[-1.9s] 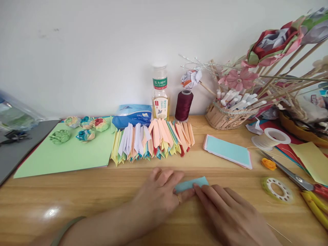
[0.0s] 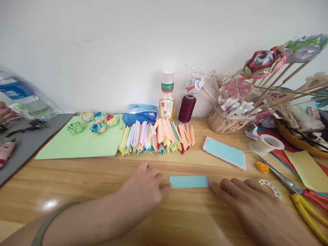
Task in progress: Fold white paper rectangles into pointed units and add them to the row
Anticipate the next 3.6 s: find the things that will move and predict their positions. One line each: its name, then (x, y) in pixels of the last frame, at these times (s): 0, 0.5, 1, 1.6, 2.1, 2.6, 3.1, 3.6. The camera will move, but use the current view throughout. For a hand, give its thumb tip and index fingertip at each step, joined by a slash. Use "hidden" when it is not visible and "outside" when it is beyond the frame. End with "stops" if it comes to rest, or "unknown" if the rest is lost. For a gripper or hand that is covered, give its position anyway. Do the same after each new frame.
light blue paper strip: (189, 182) (187, 184) (183, 172) (187, 177) (192, 179) (194, 178) (194, 176) (193, 174)
left hand: (159, 190)/(168, 187) (164, 175)/(179, 169) (178, 188)/(191, 181) (181, 191)/(182, 193) (179, 201)/(175, 202) (177, 204)/(179, 202) (178, 199)/(182, 193) (177, 196)/(177, 191)
right hand: (241, 195)/(217, 188) (205, 188)/(207, 194) (197, 196)/(185, 187) (201, 202)/(186, 192) (194, 199)/(190, 201) (193, 191)/(194, 199) (192, 186)/(193, 194) (192, 184)/(193, 192)

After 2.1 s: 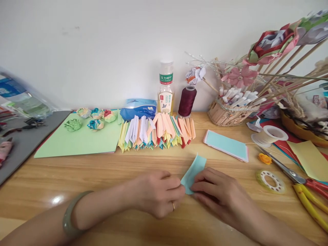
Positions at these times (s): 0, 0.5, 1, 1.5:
left hand: (182, 195)/(177, 196) (179, 198)/(181, 195) (180, 193)/(184, 186) (179, 189)/(179, 185)
right hand: (197, 192)/(192, 195) (195, 184)/(196, 192) (194, 180)/(196, 187) (193, 178)/(195, 186)

